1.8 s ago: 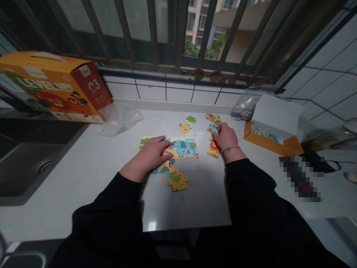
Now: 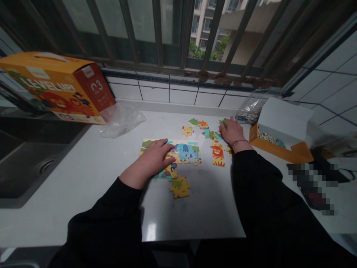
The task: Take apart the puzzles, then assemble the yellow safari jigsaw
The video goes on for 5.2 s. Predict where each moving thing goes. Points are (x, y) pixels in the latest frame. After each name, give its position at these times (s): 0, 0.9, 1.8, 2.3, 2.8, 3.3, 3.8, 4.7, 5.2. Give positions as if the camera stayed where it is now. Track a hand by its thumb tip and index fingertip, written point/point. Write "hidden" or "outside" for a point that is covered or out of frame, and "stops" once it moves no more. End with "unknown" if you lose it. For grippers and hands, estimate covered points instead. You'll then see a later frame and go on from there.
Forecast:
large assembled safari jigsaw section: (172, 156) (172, 156) (181, 154) stops
green crocodile body puzzle piece: (223, 124) (225, 123) (227, 130) (228, 126) hidden hidden hidden (177, 186) (180, 186)
left hand: (174, 159)/(174, 147) (174, 159)/(175, 148) (187, 157)/(185, 146) (162, 138)/(164, 142) (164, 155)/(164, 152) (164, 155)/(164, 151) (163, 156)/(164, 152) (163, 173)/(167, 153) (161, 176)/(168, 153)
right hand: (222, 126)/(224, 121) (221, 124)/(222, 122) (230, 131)/(230, 130) (228, 129)/(229, 128) (152, 199)/(158, 202) (158, 191)/(161, 193) (160, 190)/(159, 189) (177, 190)/(176, 178) (181, 191)/(176, 179)

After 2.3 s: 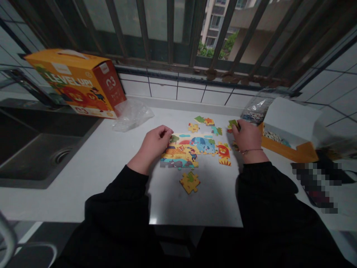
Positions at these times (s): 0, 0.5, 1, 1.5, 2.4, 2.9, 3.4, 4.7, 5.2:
green crocodile body puzzle piece: (233, 124) hidden hidden hidden (183, 178) (185, 178) (209, 158) (192, 171) (198, 192)
left hand: (170, 132)/(171, 136) (170, 149)/(170, 146) (170, 149)/(170, 146) (170, 150)/(171, 146) (169, 166)/(173, 148) (167, 169)/(174, 147) (168, 167)/(174, 148) stops
right hand: (233, 126)/(233, 126) (161, 187)/(166, 191) (165, 181)/(168, 183) (167, 180)/(166, 180) (183, 180)/(182, 170) (186, 182)/(182, 172) (208, 155)/(206, 152) (195, 175)/(193, 168) (207, 201)/(202, 194)

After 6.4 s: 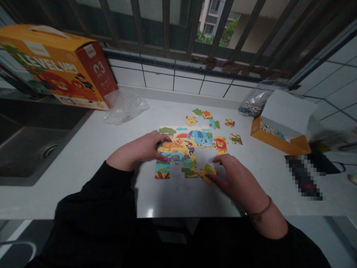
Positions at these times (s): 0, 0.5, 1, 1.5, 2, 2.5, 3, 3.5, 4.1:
teal and green puzzle piece: (214, 124) (214, 124) (214, 124) (214, 124) (214, 124) (213, 123) (215, 127) (178, 165) (174, 168)
yellow puzzle piece with green patch: (208, 173) (211, 177) (204, 169) (201, 169) (200, 167) (204, 166) stops
right hand: (207, 174)/(210, 163) (213, 184)/(211, 172) (207, 178)/(197, 172) (206, 175)/(194, 172) (206, 174)/(194, 172) (217, 126)/(214, 120) (217, 129)/(217, 125) (179, 168)/(179, 160) (177, 171)/(177, 162)

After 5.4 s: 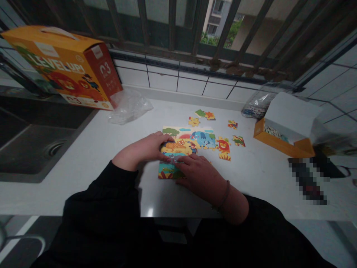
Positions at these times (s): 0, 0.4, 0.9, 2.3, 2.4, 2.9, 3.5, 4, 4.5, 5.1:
red lion puzzle section: (224, 149) (224, 149) (224, 149) (227, 157) (227, 157) (220, 161) (217, 160) (216, 161) (218, 160) (215, 160)
left hand: (169, 160)/(174, 142) (170, 160)/(174, 142) (171, 159)/(174, 142) (185, 153)/(191, 151) (184, 153)/(190, 150) (186, 154)/(190, 151) (196, 174)/(200, 169) stops
right hand: (175, 181)/(176, 169) (177, 176)/(175, 173) (179, 176)/(175, 176) (224, 156)/(220, 145) (224, 156)/(222, 146) (217, 161)/(215, 148) (215, 157)/(215, 146) (216, 174)/(210, 169) (215, 173)/(210, 173) (214, 176)/(206, 174)

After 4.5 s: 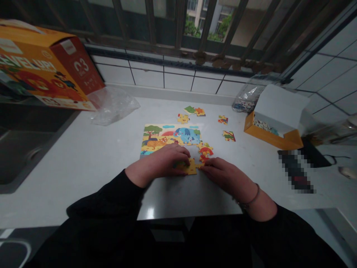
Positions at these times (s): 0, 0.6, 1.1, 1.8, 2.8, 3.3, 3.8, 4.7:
red lion puzzle section: (206, 157) (202, 157) (202, 157) (202, 157) (200, 159) (201, 160) (196, 160) (196, 160)
left hand: (184, 174)/(188, 167) (184, 174)/(188, 167) (184, 173)/(189, 167) (184, 174)/(188, 167) (183, 174)/(188, 168) (189, 171)/(195, 162) (188, 172)/(196, 162) (179, 171)/(188, 158)
right hand: (204, 171)/(200, 170) (203, 173)/(196, 172) (205, 172)/(196, 173) (205, 168)/(202, 174) (202, 158)/(196, 153) (202, 155)/(198, 156) (223, 134)/(221, 133) (221, 145)/(221, 140)

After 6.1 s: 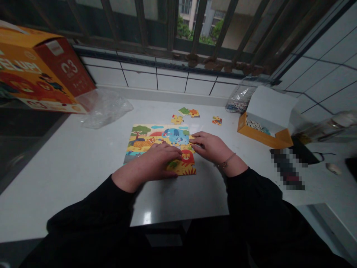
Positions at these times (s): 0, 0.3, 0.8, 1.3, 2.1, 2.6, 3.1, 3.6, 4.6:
yellow and red puzzle piece: (217, 120) (217, 120) (216, 123) (206, 138) (200, 152) stops
orange and yellow corner puzzle piece: (194, 113) (194, 113) (194, 113) (194, 113) (194, 113) (194, 113) (196, 116) (199, 158) (201, 168)
right hand: (192, 146)/(188, 143) (197, 137)/(193, 135) (216, 128)/(214, 123) (207, 144)/(204, 133) (197, 156)/(196, 153) (199, 119)/(195, 118) (196, 120)/(194, 115) (199, 160)/(194, 152) (202, 174)/(196, 166)

